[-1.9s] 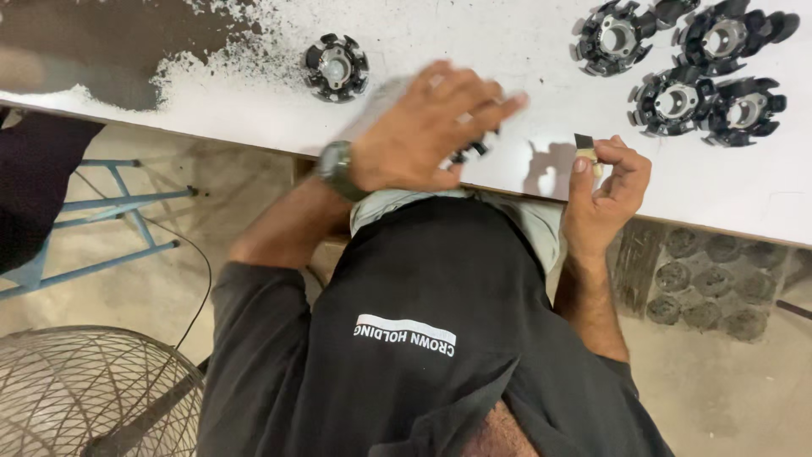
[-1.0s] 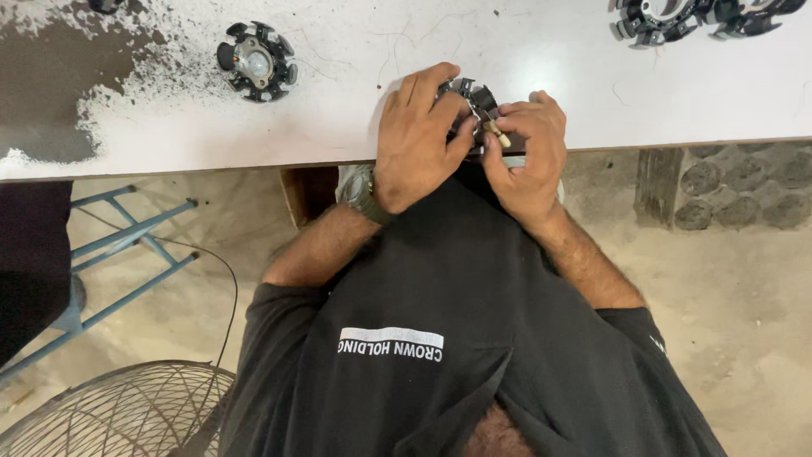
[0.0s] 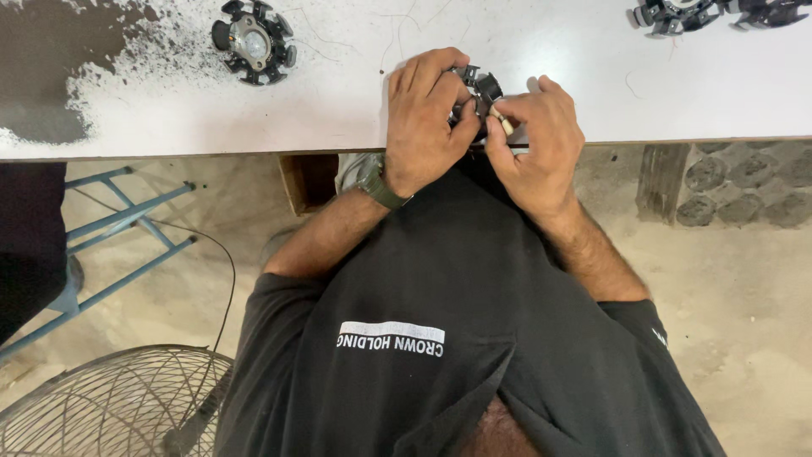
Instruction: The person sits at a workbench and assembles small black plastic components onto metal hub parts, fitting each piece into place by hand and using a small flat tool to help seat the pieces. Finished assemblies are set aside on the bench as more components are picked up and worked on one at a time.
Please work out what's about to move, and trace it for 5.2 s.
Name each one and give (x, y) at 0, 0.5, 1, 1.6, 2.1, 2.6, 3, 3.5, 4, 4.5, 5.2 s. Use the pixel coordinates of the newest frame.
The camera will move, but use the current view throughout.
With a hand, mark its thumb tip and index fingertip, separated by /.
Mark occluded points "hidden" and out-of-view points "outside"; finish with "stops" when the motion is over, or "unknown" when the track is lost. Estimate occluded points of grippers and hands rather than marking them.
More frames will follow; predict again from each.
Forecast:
small blade with taped handle: (502, 122) (499, 126) (499, 124) (511, 115) (508, 114) (501, 131) (490, 130) (490, 134) (485, 137) (530, 90) (608, 10)
black and metal stator hub: (472, 103) (470, 104) (470, 103) (465, 112) (463, 114) (469, 121) (465, 117) (467, 118) (468, 118) (479, 112) (584, 13)
black and metal stator hub: (254, 43) (254, 43) (254, 43) (254, 43) (254, 43) (254, 43) (254, 43) (254, 43) (254, 43) (254, 43) (370, 54)
left hand: (468, 107)/(462, 99) (465, 109)/(457, 106) (464, 105)/(457, 103) (459, 111)/(451, 79) (453, 102)/(454, 91) (455, 102)/(454, 91) (447, 112)/(447, 99) (447, 115)/(445, 106) (443, 117)/(444, 107) (412, 104)/(407, 92) (373, 81)/outside
right hand: (492, 117)/(503, 108) (489, 120)/(494, 111) (488, 117)/(490, 110) (501, 109)/(507, 103) (496, 106)/(503, 100) (486, 123)/(497, 118) (477, 121)/(483, 115) (478, 126)/(486, 122) (473, 127)/(478, 124) (486, 116)/(489, 112) (605, 16)/(609, 9)

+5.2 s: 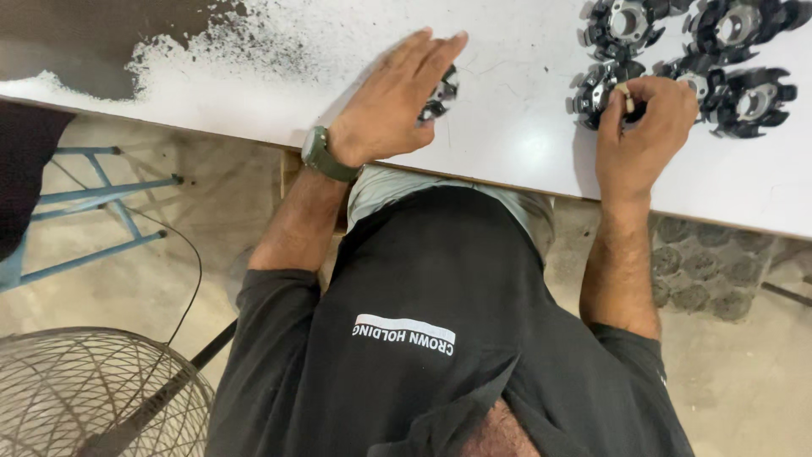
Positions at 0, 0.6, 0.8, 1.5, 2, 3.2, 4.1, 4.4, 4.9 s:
small blade with taped handle: (625, 98) (518, 138) (495, 135) (490, 133) (490, 134) (502, 125) (505, 122) (495, 142) (490, 136)
black and metal stator hub: (429, 89) (458, 115) (459, 115) (461, 116) (463, 115) (463, 117) (462, 120) (466, 125) (467, 127)
left hand: (424, 112)/(454, 33) (468, 127)/(465, 108) (461, 123)/(458, 111) (467, 120)/(463, 111) (460, 118)/(453, 114) (462, 112)/(460, 91) (459, 118)/(465, 107) (458, 111)/(461, 101) (448, 120)/(448, 113)
right hand: (621, 102)/(627, 97) (516, 147)/(531, 135) (487, 136)/(498, 125) (484, 130)/(490, 120) (484, 134)/(491, 124) (495, 120)/(502, 113) (496, 122)/(502, 111) (484, 136)/(491, 127) (481, 133)/(485, 122)

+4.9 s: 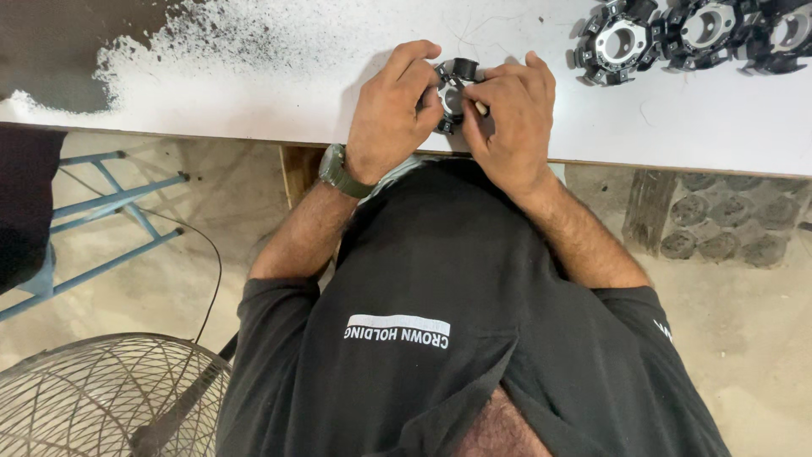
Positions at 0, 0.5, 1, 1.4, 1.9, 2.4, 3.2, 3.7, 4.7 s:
small blade with taped handle: (478, 107) (475, 108) (549, 128) (626, 129) (626, 129) (626, 129) (626, 129) (626, 129) (233, 148)
black and metal stator hub: (454, 98) (459, 95) (454, 95) (605, 39) (564, 69) outside (593, 18) outside hidden
black and metal stator hub: outside outside outside outside outside outside (584, 41) outside hidden
black and metal stator hub: outside outside outside outside outside outside (778, 29) hidden hidden
black and metal stator hub: (705, 27) (705, 27) (705, 27) (705, 27) (711, 43) outside outside outside hidden
left hand: (431, 93)/(430, 86) (434, 93)/(433, 82) (475, 134)/(469, 51) (612, 101)/(667, 1) (575, 115)/(623, 36) outside (612, 63)/outside (800, 43)/outside (249, 157)/(244, 137)
right hand: (469, 103)/(471, 91) (467, 100)/(466, 90) (547, 135)/(561, 129) (660, 110)/(684, 106) (658, 67)/(706, 51) (723, 35)/(808, 20) (747, 33)/outside outside (326, 136)/(330, 37)

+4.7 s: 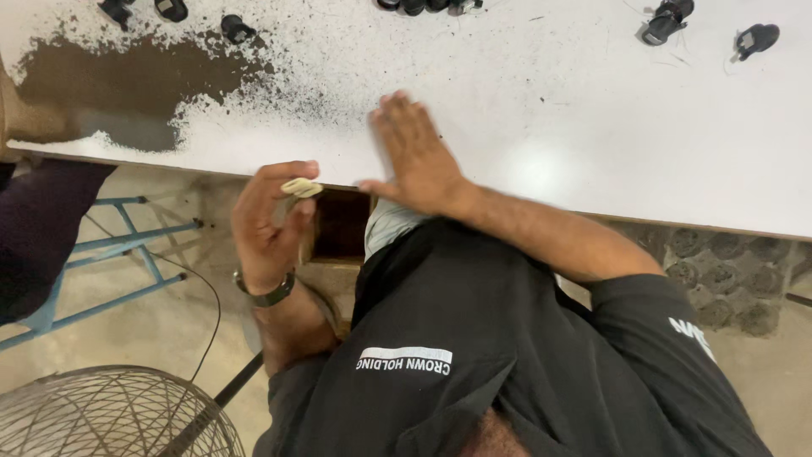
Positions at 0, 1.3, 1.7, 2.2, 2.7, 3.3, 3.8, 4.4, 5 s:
small blade with taped handle: (302, 188) (541, 141) (567, 150) (570, 156) (565, 154) (547, 161) (515, 158) (521, 162) (535, 167)
small black plastic coil bobbin: (464, 4) (499, 48) (480, 127) (481, 133) (466, 161) (479, 169) (492, 171) stops
small black plastic coil bobbin: hidden (490, 19) (480, 94) (493, 91) stops
small black plastic coil bobbin: (438, 4) hidden (454, 112) (465, 103) stops
small black plastic coil bobbin: (388, 3) hidden hidden (428, 127) (427, 118) stops
left hand: (315, 196)/(314, 180) (509, 63)/(527, 15) (477, 159)/(476, 105) (487, 147)/(486, 117) (463, 180)/(467, 132) (468, 177)/(488, 154) (480, 209)/(485, 158) (491, 200)/(474, 171) (485, 190)/(478, 171)
right hand: (366, 188)/(379, 110) (541, 155)/(552, 138) (567, 162)/(581, 150) (574, 168)/(579, 158) (552, 170)/(577, 155) (556, 179)/(545, 167) (492, 184)/(510, 167) (494, 185)/(516, 172) (515, 186)/(530, 176)

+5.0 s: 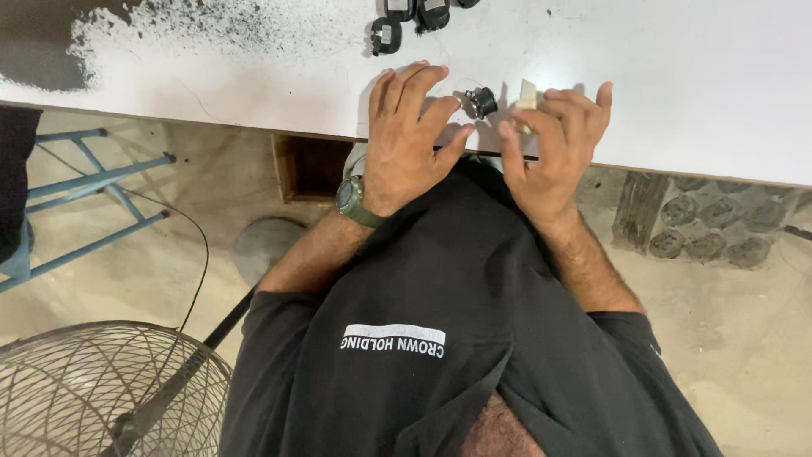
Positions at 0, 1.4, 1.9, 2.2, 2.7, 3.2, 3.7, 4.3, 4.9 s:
small blade with taped handle: (525, 100) (494, 143) (501, 120) (505, 107) (512, 83) (507, 94) (504, 93) (492, 150) (529, 121)
small black plastic coil bobbin: (481, 103) (484, 104) (483, 104) (482, 102) (487, 106) (483, 112) (481, 115) (495, 115) (497, 115)
left hand: (464, 131)/(455, 107) (466, 122)/(463, 114) (463, 120)/(464, 115) (461, 116)/(460, 102) (456, 109)/(479, 80) (455, 117)/(460, 107) (459, 115)/(460, 105) (472, 125)/(466, 116) (478, 126)/(472, 117)
right hand: (501, 125)/(519, 113) (488, 137)/(495, 133) (488, 134)/(484, 134) (488, 133)/(484, 129) (484, 127)/(498, 104) (477, 131)/(495, 110) (476, 135)/(491, 113) (491, 150)/(500, 145) (495, 137)/(498, 133)

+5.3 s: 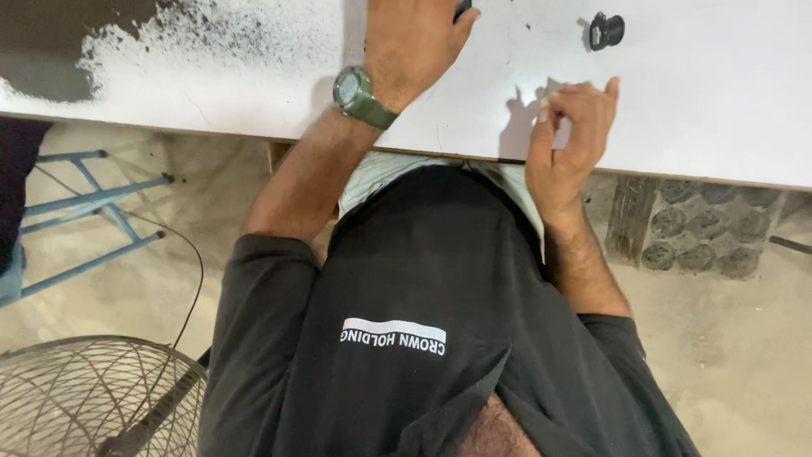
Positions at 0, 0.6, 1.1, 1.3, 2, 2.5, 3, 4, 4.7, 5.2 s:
small blade with taped handle: (546, 105) (493, 78) (494, 90) (499, 91) (489, 147) (485, 151) (484, 154) hidden (497, 101) (494, 104)
small black plastic coil bobbin: (461, 6) (459, 112) (475, 113) (478, 113) (476, 112) (476, 113) (476, 115) (476, 111) (476, 118) (475, 122)
left hand: (474, 25)/outside (436, 116)/(456, 105) (469, 134)/(480, 126) (456, 140)/(463, 135) (459, 133)/(459, 119) (456, 135)/(457, 127) (458, 130)/(457, 122) (456, 126)/(453, 105) (449, 123)/(449, 116) (447, 125)/(447, 123)
right hand: (550, 117)/(551, 102) (470, 137)/(478, 99) (477, 138)/(485, 113) (477, 135)/(490, 111) (487, 150)/(498, 138) (480, 146)/(484, 138) (479, 145)/(484, 141) (486, 140)/(483, 133) (475, 137)/(486, 116) (469, 143)/(482, 120)

